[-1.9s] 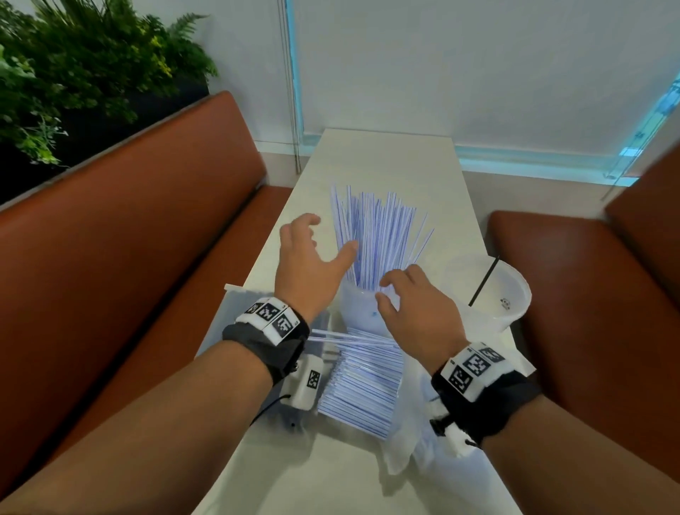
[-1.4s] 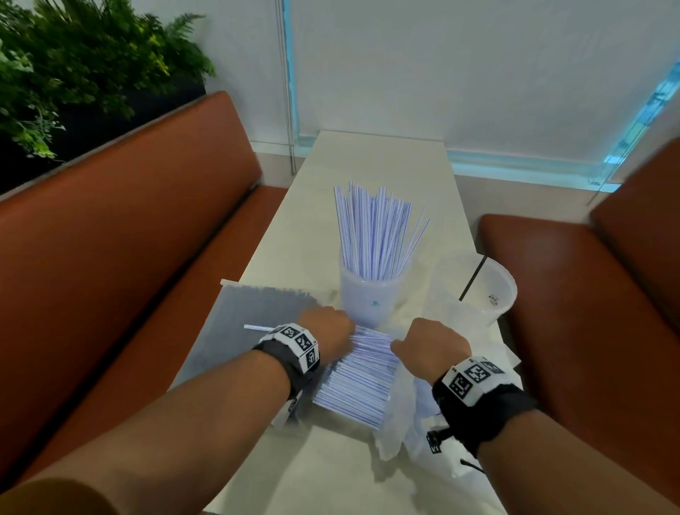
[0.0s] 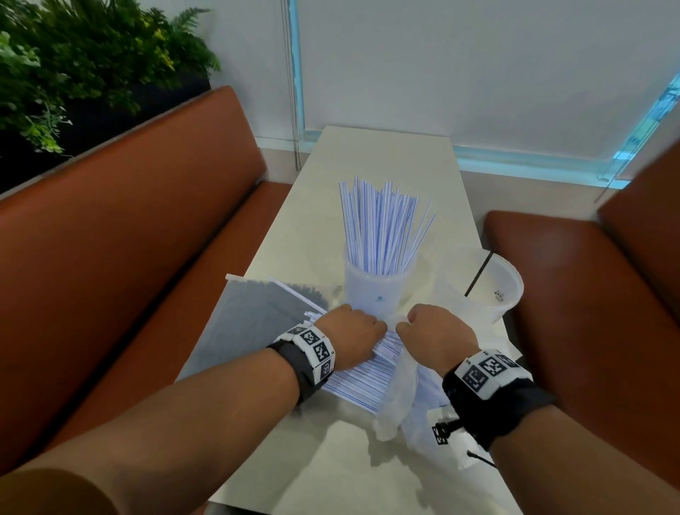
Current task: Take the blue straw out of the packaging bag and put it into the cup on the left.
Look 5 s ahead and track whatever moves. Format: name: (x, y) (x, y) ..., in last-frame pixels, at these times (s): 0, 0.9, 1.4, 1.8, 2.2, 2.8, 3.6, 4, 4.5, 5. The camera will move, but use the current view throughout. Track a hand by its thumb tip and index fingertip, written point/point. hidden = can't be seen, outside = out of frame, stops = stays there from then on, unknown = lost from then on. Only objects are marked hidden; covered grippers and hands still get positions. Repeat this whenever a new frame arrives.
bunch of blue-striped straws: (359, 342) (324, 291) (351, 294) (357, 272) (349, 218) (349, 213) (346, 224) (349, 245) hidden hidden
left hand: (373, 348)/(374, 330) (316, 298)/(313, 289) (358, 303)/(359, 288) (371, 279)/(369, 272) (367, 191)/(353, 187) (370, 209)/(361, 205) (362, 219)/(359, 221) (386, 247)/(361, 227) (362, 233)/(342, 210) (393, 380)/(389, 351)
right hand: (407, 321)/(414, 327) (416, 255)/(399, 261) (432, 255)/(415, 267) (440, 245)/(405, 252) (429, 260)/(379, 272) (355, 292)/(369, 291) (365, 297)/(372, 303) (367, 303)/(367, 305) (389, 329)/(424, 329) (406, 336)/(415, 343)

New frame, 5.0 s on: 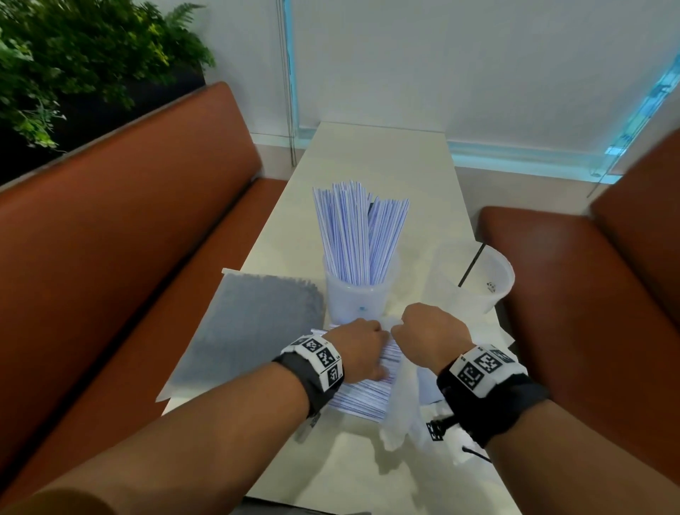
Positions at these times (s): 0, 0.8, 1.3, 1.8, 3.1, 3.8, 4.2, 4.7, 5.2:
bunch of blue-striped straws: hidden (298, 321) (333, 306) (327, 213) (307, 196) hidden hidden hidden hidden
left hand: (388, 369)/(384, 341) (288, 321)/(289, 318) (345, 314)/(351, 294) (356, 200)/(345, 193) (311, 174)/(310, 174) (368, 183)/(327, 155) (400, 216)/(381, 184) (394, 209)/(385, 198) (384, 223)/(382, 188)
right hand: (401, 326)/(410, 333) (393, 307)/(395, 311) (409, 269)/(388, 275) (425, 261)/(385, 277) (354, 296)/(362, 287) (357, 291)/(364, 293) (357, 288)/(361, 289) (365, 326)/(364, 311) (357, 289)/(361, 288)

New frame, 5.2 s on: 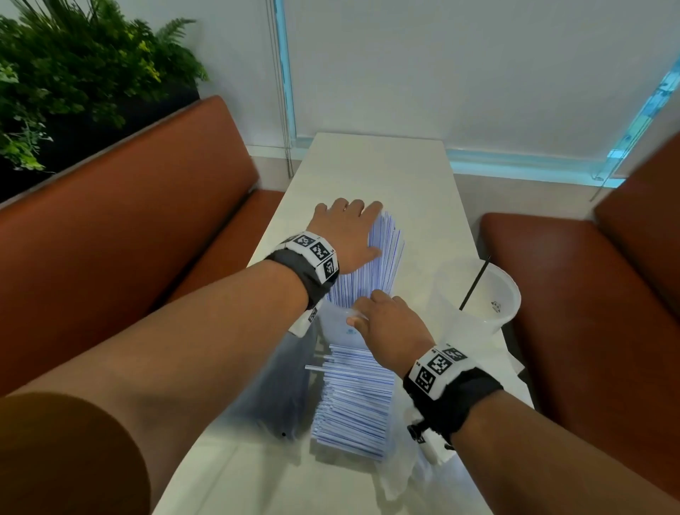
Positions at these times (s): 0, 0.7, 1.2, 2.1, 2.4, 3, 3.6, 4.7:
bunch of blue-striped straws: hidden hidden hidden (280, 343) (317, 338) (315, 243) (326, 257) (335, 263)
left hand: (380, 243)/(377, 206) (362, 259)/(352, 267) (386, 397)/(382, 368) (265, 347)/(265, 342) (316, 348)/(315, 331) (327, 224)/(310, 214) (346, 248)/(333, 244) (361, 265)/(339, 251)
right hand: (353, 315)/(358, 312) (378, 356)/(412, 344) (404, 354)/(403, 358) (397, 309)/(396, 314) (402, 296)/(386, 301) (419, 289)/(378, 305) (348, 338)/(353, 308) (354, 315)/(361, 313)

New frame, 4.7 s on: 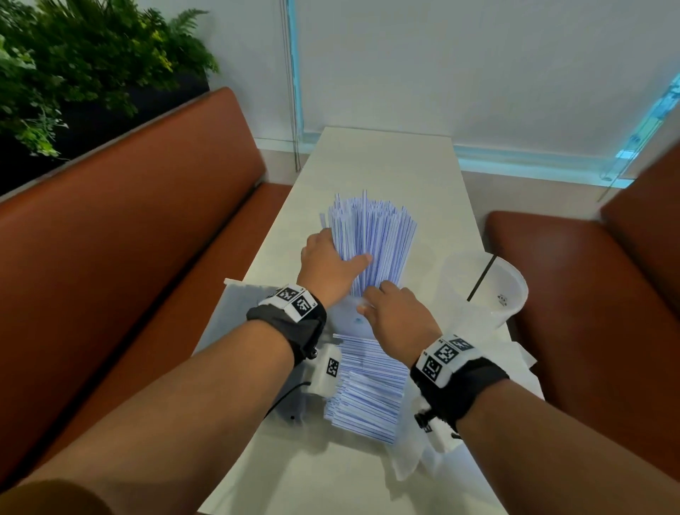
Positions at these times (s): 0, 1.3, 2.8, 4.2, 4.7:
bunch of blue-striped straws: hidden hidden (308, 333) (348, 243) (350, 238)
left hand: (371, 255)/(350, 241) (390, 275)/(384, 278) (294, 338)/(295, 330) (373, 236)/(357, 228) (358, 202)/(347, 193)
right hand: (364, 304)/(370, 303) (391, 338)/(422, 334) (411, 330)/(412, 337) (408, 278)/(369, 295) (360, 315)/(374, 322)

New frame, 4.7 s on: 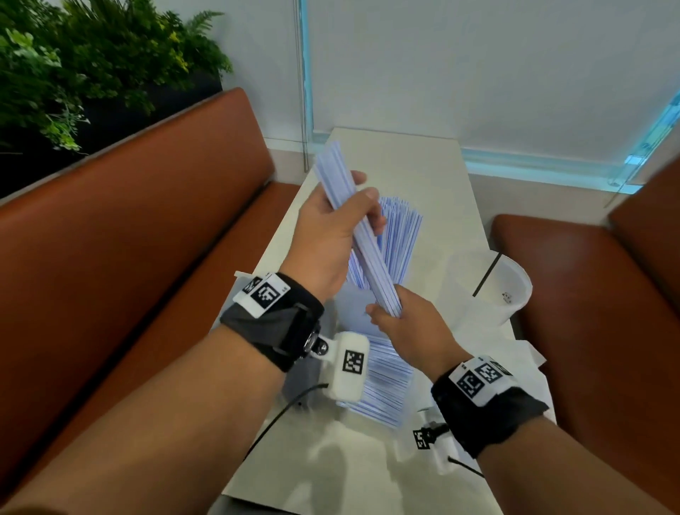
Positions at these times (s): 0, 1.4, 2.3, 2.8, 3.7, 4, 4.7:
bunch of blue-striped straws: hidden hidden hidden (381, 356) (328, 325) (331, 328) (356, 243)
left hand: (369, 194)/(359, 186) (386, 234)/(373, 193) (406, 386)/(404, 359) (398, 361)/(403, 346) (314, 332)/(314, 322) (362, 337)/(364, 314) (377, 223)/(368, 213)
right hand: (367, 306)/(381, 313) (369, 298)/(374, 298) (425, 343)/(429, 352) (422, 340)/(428, 349) (414, 281)/(400, 298) (403, 298)/(389, 306) (427, 278)/(385, 288)

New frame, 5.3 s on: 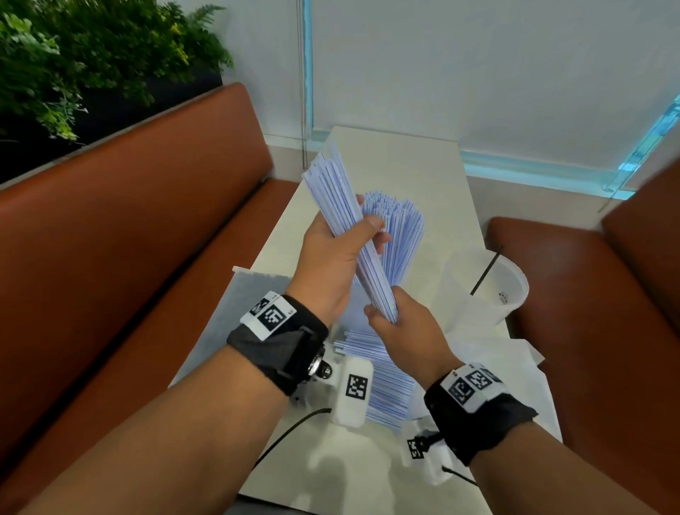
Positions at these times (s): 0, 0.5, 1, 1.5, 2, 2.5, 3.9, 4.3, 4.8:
bunch of blue-striped straws: (356, 236) (331, 198) hidden hidden hidden hidden hidden hidden hidden
bunch of blue-striped straws: hidden hidden hidden hidden hidden hidden hidden (383, 364) (322, 324)
left hand: (378, 224)/(369, 211) (349, 177)/(344, 177) (381, 209)/(346, 172) (401, 225)/(389, 203) (427, 249)/(392, 184) (404, 206)/(395, 187) (404, 386)/(402, 356) (405, 378)/(405, 359) (318, 322)/(322, 322)
right hand: (367, 307)/(378, 312) (375, 297)/(384, 296) (375, 295)/(387, 299) (376, 295)/(386, 297) (375, 295)/(382, 291) (376, 295)/(386, 296) (424, 344)/(427, 351) (428, 346)/(428, 355) (417, 326)/(419, 323)

